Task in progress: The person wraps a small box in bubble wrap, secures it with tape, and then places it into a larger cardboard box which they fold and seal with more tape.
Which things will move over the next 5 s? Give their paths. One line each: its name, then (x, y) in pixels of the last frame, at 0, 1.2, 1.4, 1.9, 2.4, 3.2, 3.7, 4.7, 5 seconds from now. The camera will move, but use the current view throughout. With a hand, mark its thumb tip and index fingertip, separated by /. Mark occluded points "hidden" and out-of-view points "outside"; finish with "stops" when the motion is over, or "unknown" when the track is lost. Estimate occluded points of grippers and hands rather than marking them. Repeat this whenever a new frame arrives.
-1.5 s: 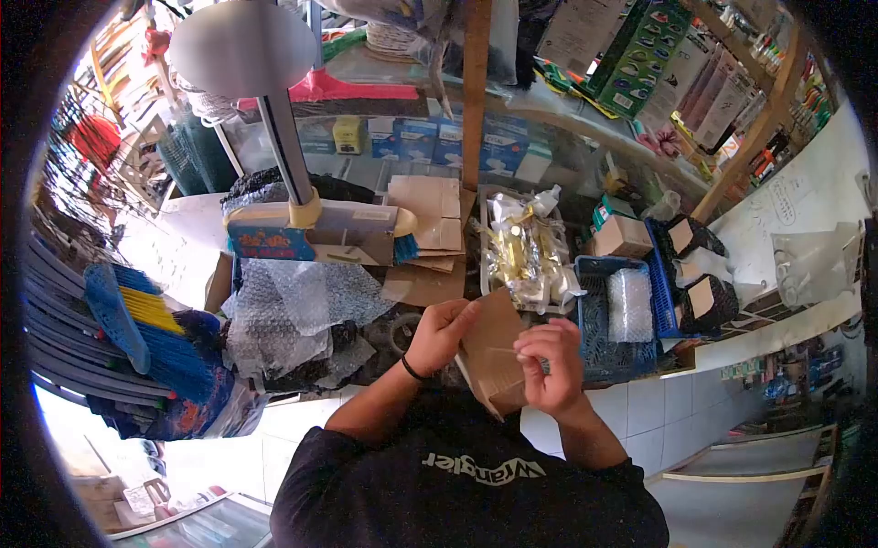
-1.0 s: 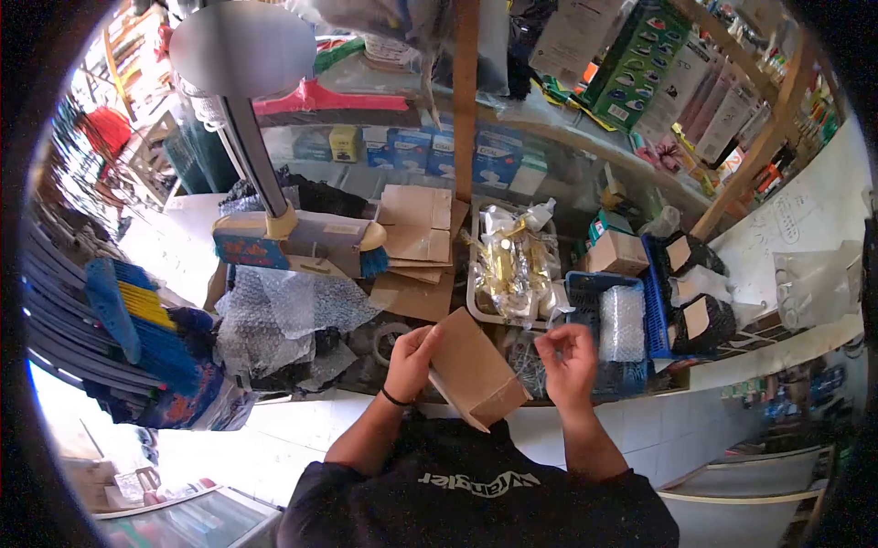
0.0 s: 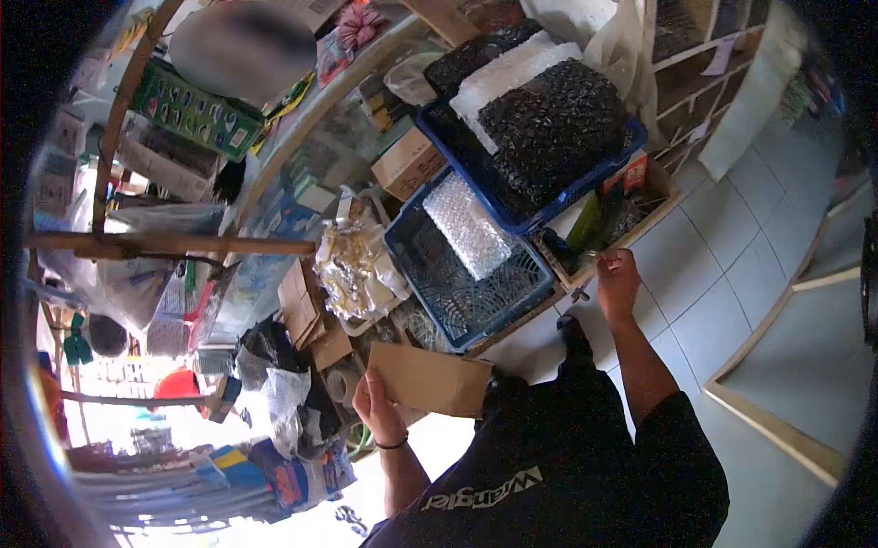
small brown cardboard box: (428, 381) (371, 354) (328, 376) (283, 391) (280, 389) (351, 371) (385, 364) (335, 380) (299, 371)
left hand: (367, 372)/(385, 369) (318, 348)/(336, 358) (292, 376)/(309, 383) (274, 405)/(276, 399) (275, 399)/(272, 393) (306, 373)/(325, 380) (332, 373)/(349, 374) (301, 373)/(321, 366) (291, 411)/(310, 394)
right hand: (600, 259)/(609, 255) (440, 374)/(441, 357) (361, 383)/(363, 369) (302, 389)/(298, 381) (297, 385)/(291, 382) (429, 342)/(442, 335) (597, 255)/(609, 264) (346, 382)/(352, 370) (306, 350)/(313, 337)

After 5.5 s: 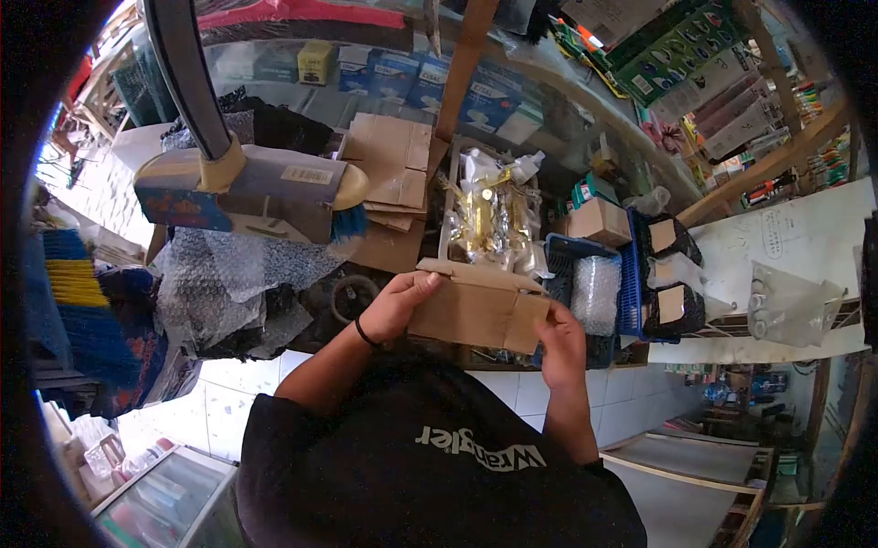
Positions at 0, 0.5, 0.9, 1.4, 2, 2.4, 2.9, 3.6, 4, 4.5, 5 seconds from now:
small brown cardboard box: (480, 307) (465, 291) (471, 291) (464, 291) (468, 288) (463, 286) (467, 306) (521, 320) (554, 339) (566, 334) (567, 329)
left hand: (433, 274)/(451, 288) (421, 263)/(440, 274) (425, 263)/(446, 275) (428, 276)/(445, 285) (425, 269)/(445, 276) (431, 271)/(450, 276) (425, 276)/(443, 283) (488, 298)/(496, 295) (542, 322)/(538, 318) (548, 337)/(546, 325) (538, 318)/(546, 319)
right hand: (538, 318)/(531, 299) (507, 301)/(517, 284) (515, 298)/(522, 286) (511, 303)/(523, 291) (505, 306)/(537, 283) (507, 304)/(517, 299) (521, 336)/(528, 335) (637, 372)/(638, 376) (613, 368)/(610, 373) (608, 367)/(607, 371) (598, 363)/(605, 351)

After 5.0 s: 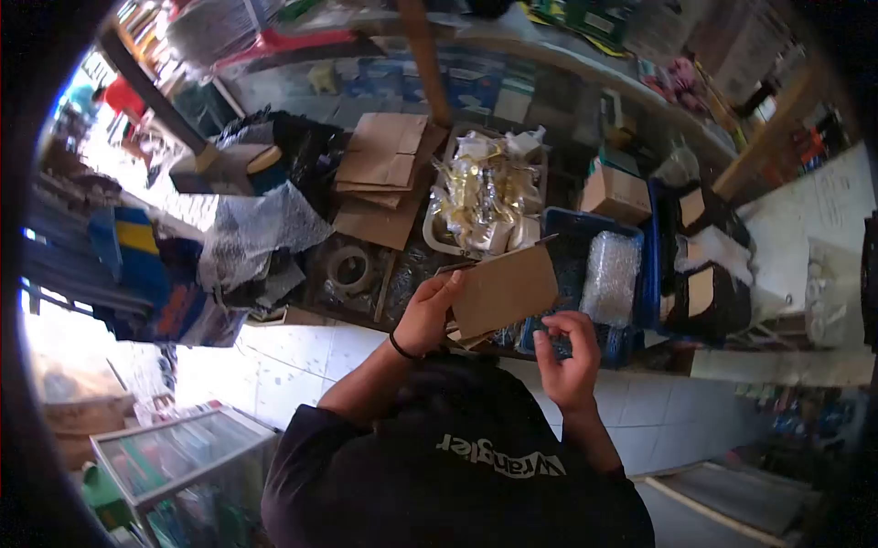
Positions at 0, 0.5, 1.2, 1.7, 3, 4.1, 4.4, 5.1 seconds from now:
small brown cardboard box: (502, 290) (458, 264) (454, 241) (469, 238) (556, 301) (596, 330) (600, 342) (575, 314)
scrap of clear tape: hidden hidden hidden hidden (565, 343) (595, 368) (586, 383) (656, 389)
left hand: (456, 271)/(481, 278) (444, 291)/(469, 290) (462, 302)/(476, 277) (479, 307)/(489, 274) (526, 293)/(530, 282) (577, 337)/(573, 328) (579, 342)/(579, 332) (555, 313)/(551, 302)
right hand: (540, 336)/(550, 322) (468, 308)/(479, 289) (486, 292)/(491, 284) (494, 293)/(504, 286) (579, 354)/(573, 352) (592, 373)/(593, 371) (585, 388)/(590, 388) (653, 391)/(652, 394)

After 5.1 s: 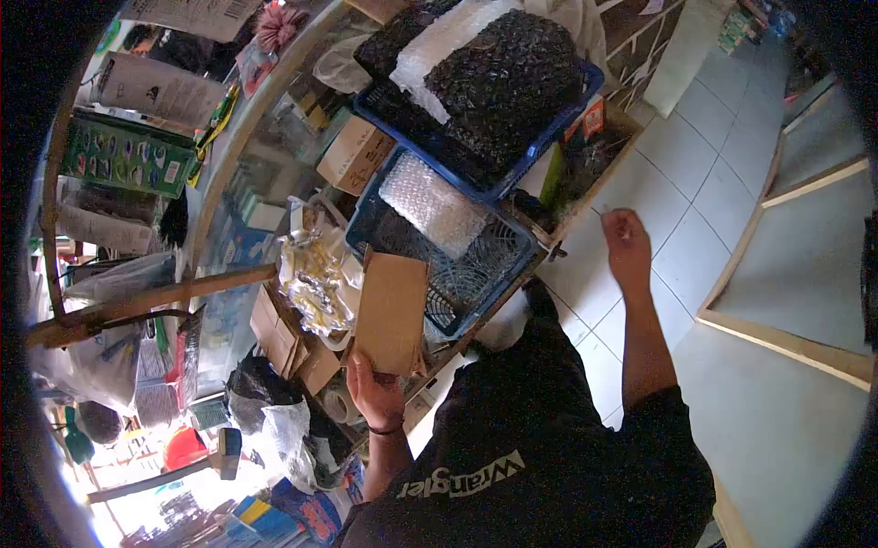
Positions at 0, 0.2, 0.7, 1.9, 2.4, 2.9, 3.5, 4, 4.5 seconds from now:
small brown cardboard box: (392, 314) (396, 319) (390, 326) (396, 321) (390, 326) (389, 321) (341, 333) (331, 383) (318, 398)
scrap of clear tape: (602, 211) (594, 200) (589, 195) (579, 209) (580, 204) hidden hidden hidden hidden
left hand: (354, 356)/(364, 335) (354, 363)/(358, 342) (365, 368)/(352, 353) (366, 366)/(363, 347) (352, 371)/(366, 350) (353, 363)/(361, 345) (314, 376)/(330, 357) (353, 438)/(343, 418) (322, 446)/(302, 415)
right hand: (600, 220)/(606, 219) (597, 202)/(612, 203) (594, 196)/(596, 186) (589, 221)/(590, 202) (590, 201)/(594, 202) (585, 215)/(589, 209) (516, 292)/(514, 273) (337, 354)/(338, 333) (351, 396)/(341, 375)

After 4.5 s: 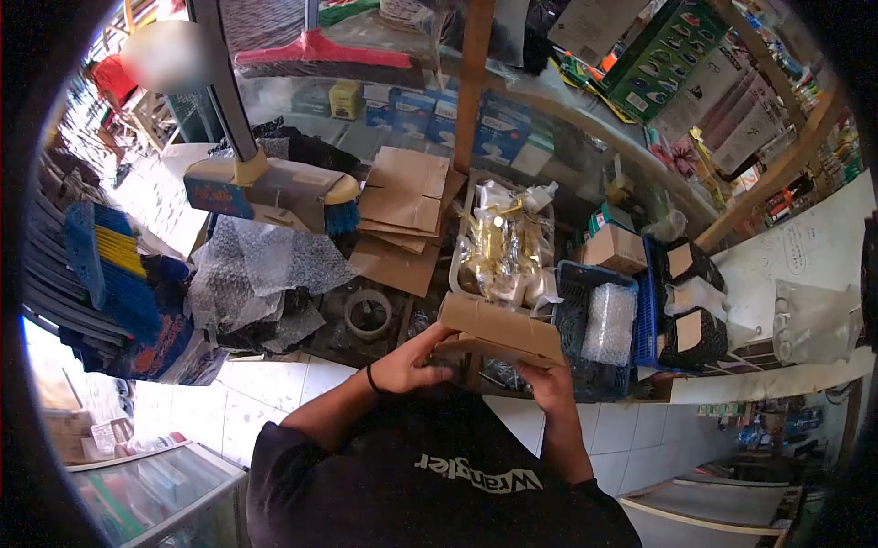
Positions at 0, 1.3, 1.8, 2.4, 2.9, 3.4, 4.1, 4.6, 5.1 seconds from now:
small brown cardboard box: (499, 333) (453, 336) (454, 339) (451, 351) (455, 356) (457, 354) (456, 341) stops
left hand: (450, 371)/(466, 322) (453, 371)/(461, 341) (427, 329)/(422, 293) (410, 378)/(425, 314) (430, 345)/(435, 318) (427, 331)/(432, 315) (417, 326)/(436, 304) (417, 327)/(430, 301) (429, 352)/(432, 298)
right hand: (518, 363)/(523, 341) (495, 345)/(488, 331) (502, 335)/(494, 317) (506, 340)/(496, 326) (507, 342)/(494, 340) (508, 345)/(495, 334) (480, 382)/(513, 332) (474, 382)/(514, 325) (475, 380)/(507, 327)

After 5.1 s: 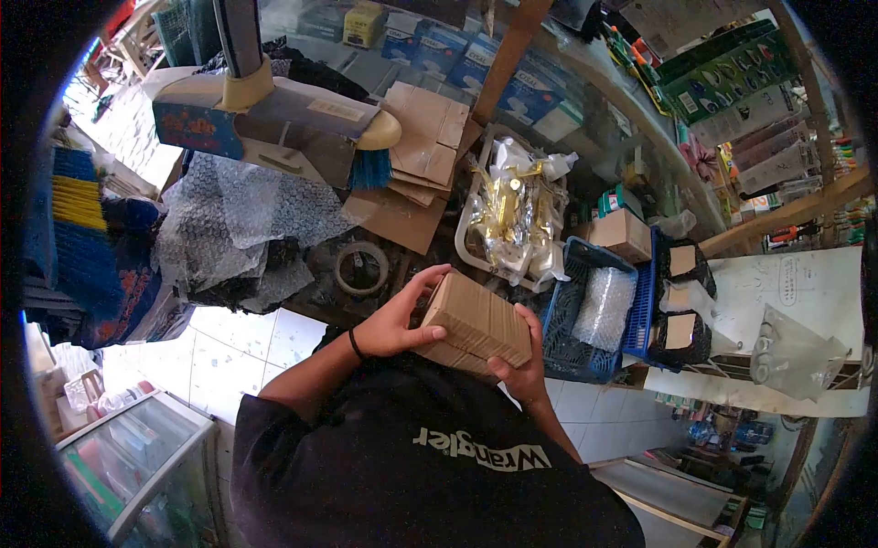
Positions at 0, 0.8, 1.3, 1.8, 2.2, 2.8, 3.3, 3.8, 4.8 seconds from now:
small brown cardboard box: (473, 326) (456, 340) (471, 346) (448, 333) (438, 430) (439, 411) (449, 302) (458, 303) (458, 303)
roll of clear packing tape: (361, 269) (361, 269) (361, 269) (361, 269) (361, 269) (361, 269) (361, 269) (361, 269) (428, 351)
left hand: (446, 334)/(450, 268) (439, 325)/(434, 284) (460, 323)/(452, 297) (427, 323)/(408, 284) (410, 413)/(402, 376) (378, 390)/(361, 359) (336, 352)/(334, 333) (312, 347)/(311, 327) (422, 358)/(418, 335)
right hand: (484, 362)/(522, 307) (471, 366)/(481, 326) (489, 364)/(496, 343) (503, 379)/(496, 368) (488, 433)/(488, 399) (471, 421)/(474, 397) (482, 307)/(485, 302) (345, 313)/(358, 287) (433, 388)/(435, 372)

